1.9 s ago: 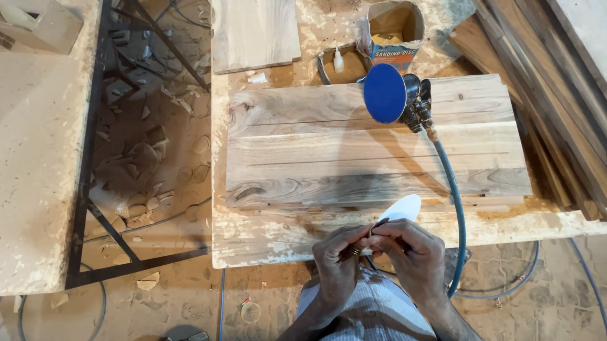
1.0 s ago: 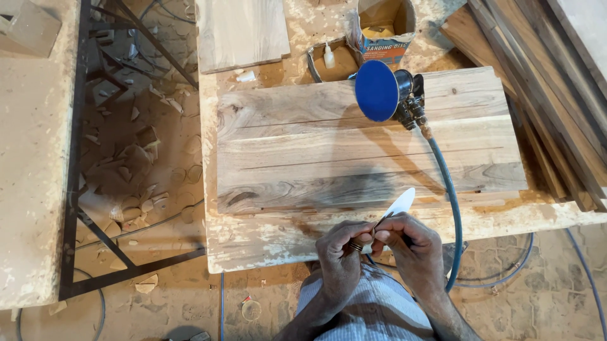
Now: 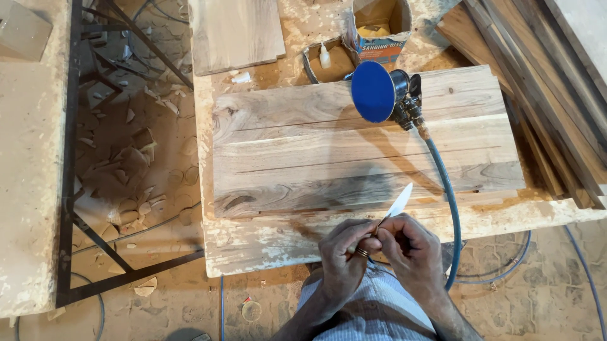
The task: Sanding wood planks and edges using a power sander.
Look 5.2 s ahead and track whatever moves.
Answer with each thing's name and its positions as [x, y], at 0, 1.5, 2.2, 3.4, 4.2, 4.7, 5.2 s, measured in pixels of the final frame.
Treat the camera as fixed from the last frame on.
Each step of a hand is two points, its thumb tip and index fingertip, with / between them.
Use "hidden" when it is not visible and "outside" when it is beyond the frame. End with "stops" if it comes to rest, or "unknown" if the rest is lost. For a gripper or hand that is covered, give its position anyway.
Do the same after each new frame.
black and yellow pneumatic sander: [389, 96] [390, 128] [341, 242] [352, 231] [475, 98] [466, 104] [366, 86]
round sanding disc: [396, 207] [303, 242] [334, 199] hidden hidden hidden hidden
wide wooden panel with dark seams: [365, 141] [365, 141] [365, 141] [365, 141] [346, 169] [347, 163] [346, 150]
left hand: [378, 234]/[376, 223] [260, 245]/[295, 196] [304, 213]/[345, 155] [321, 214]/[360, 160] [324, 169]/[307, 140] [326, 164]/[308, 138] [320, 172]/[303, 145]
right hand: [380, 233]/[377, 233] [404, 126]/[402, 132] [374, 245]/[392, 198] [371, 241]/[390, 199] [461, 84]/[467, 80] [454, 89]/[455, 88] [368, 68]/[373, 67]

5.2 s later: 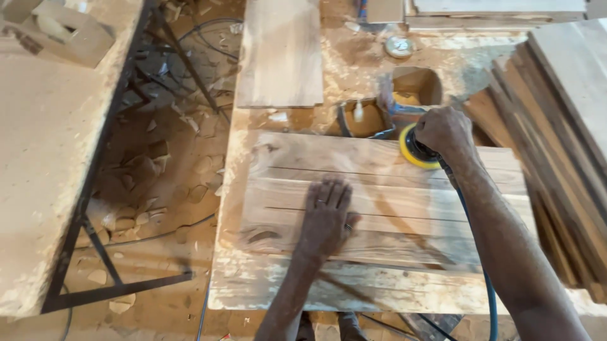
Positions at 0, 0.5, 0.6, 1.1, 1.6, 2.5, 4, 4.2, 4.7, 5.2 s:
black and yellow pneumatic sander: [423, 146] [339, 132] [317, 131] [265, 137] [286, 145] [385, 149] [377, 157] [320, 166] [290, 177] [377, 177]
wide wooden panel with dark seams: [384, 199] [395, 193] [387, 193] [373, 204] [383, 204] [398, 196] [404, 185] stops
left hand: [359, 216]/[348, 186] [303, 217]/[288, 189] [301, 216]/[286, 191] [296, 218]/[280, 193] [293, 214]/[280, 193] [308, 204]/[296, 185] [328, 133]/[330, 116] [349, 141]/[347, 126] [317, 134]/[308, 141] [418, 139]/[405, 146]
right hand: [421, 127]/[424, 127] [330, 114]/[337, 115] [307, 114]/[315, 115] [251, 122]/[261, 123] [273, 127]/[286, 128] [377, 131]/[387, 135] [369, 146]/[375, 140] [311, 152]/[312, 134] [283, 166]/[285, 141] [364, 173]/[371, 145]

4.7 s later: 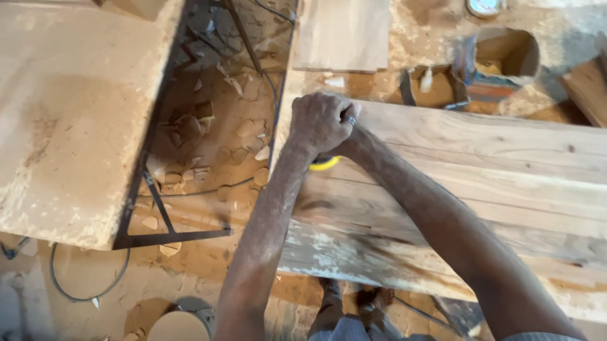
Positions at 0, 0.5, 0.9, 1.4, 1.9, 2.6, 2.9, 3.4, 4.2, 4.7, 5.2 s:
black and yellow pneumatic sander: [324, 152] [420, 152] [509, 148] [563, 151] [517, 153] [504, 147] [536, 143] [552, 165] [505, 166] [427, 148] [357, 138]
left hand: [357, 104]/[346, 112] [475, 108]/[458, 116] [600, 120]/[581, 123] outside [603, 135]/[600, 133] [586, 124]/[580, 122] outside outside [581, 133]/[573, 134] [479, 110]/[472, 116] [390, 100]/[389, 105]
right hand: [316, 139]/[318, 113] [405, 148]/[415, 115] [492, 147]/[505, 130] [543, 122]/[534, 115] [502, 126]/[506, 118] [490, 122]/[492, 120] [565, 115]/[545, 120] [543, 145]/[549, 140] [484, 136]/[482, 123] [407, 129]/[411, 117] [344, 131]/[354, 121]

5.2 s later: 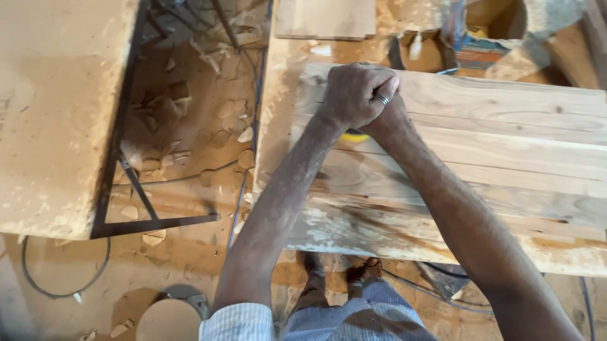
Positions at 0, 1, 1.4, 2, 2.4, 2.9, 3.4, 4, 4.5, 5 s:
black and yellow pneumatic sander: [356, 125] [298, 116] [295, 132] [298, 124] [305, 156] [292, 180] [334, 166] [351, 155] [359, 163] [395, 177]
left hand: [395, 82]/[393, 88] [319, 76]/[327, 81] [304, 97]/[311, 96] [310, 84]/[320, 87] [321, 124]/[326, 124] [297, 153]/[311, 146] [350, 141]/[355, 137] [370, 132]/[375, 123] [391, 147]/[394, 136] [427, 162]/[429, 153]
right hand: [341, 117]/[352, 105] [295, 110]/[304, 104] [302, 113]/[304, 106] [288, 100]/[294, 91] [283, 123]/[286, 116] [306, 133]/[310, 119] [319, 138]/[326, 117] [339, 129]/[343, 118] [357, 140]/[359, 132] [379, 152]/[385, 139]

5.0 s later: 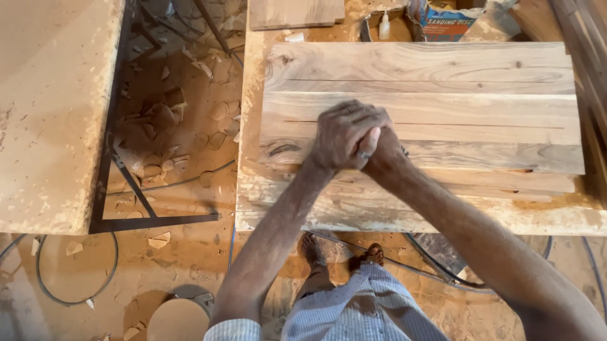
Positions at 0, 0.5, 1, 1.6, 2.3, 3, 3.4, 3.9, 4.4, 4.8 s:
black and yellow pneumatic sander: [360, 152] [375, 135] [400, 146] [501, 113] [518, 112] [530, 107] [520, 109] [546, 130] [548, 133] [551, 114]
left hand: [377, 127]/[384, 122] [403, 102]/[408, 99] [444, 105]/[445, 109] [581, 80]/[579, 84] [606, 87]/[591, 88] outside/[601, 83] [597, 80]/[585, 85] outside outside outside
right hand: [348, 133]/[353, 120] [366, 115]/[370, 114] [371, 127]/[376, 121] [484, 107]/[489, 98] [501, 104]/[501, 101] [502, 98]/[503, 95] [504, 95]/[502, 95] [530, 118]/[538, 111] [536, 109]/[536, 109] [543, 107]/[540, 107]

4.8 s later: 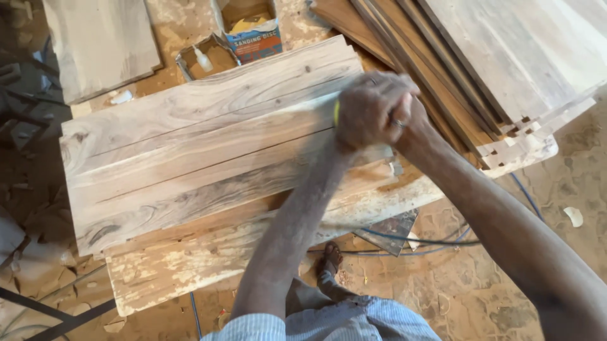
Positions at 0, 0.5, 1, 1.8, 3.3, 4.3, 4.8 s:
black and yellow pneumatic sander: [365, 117] [374, 135] [285, 168] [369, 101] [310, 112] hidden hidden
wide wooden panel with dark seams: [220, 144] [220, 144] [220, 144] [235, 151] [276, 146] stops
left hand: [409, 95]/[412, 91] [425, 117]/[428, 113] [266, 149]/[283, 147] [295, 215]/[277, 182] [236, 73]/[229, 81] [144, 136]/[145, 134] [149, 136]/[143, 133]
right hand: [368, 108]/[369, 107] [386, 133]/[390, 131] [256, 174]/[257, 167] [360, 83]/[362, 69] [298, 99]/[305, 89] unknown

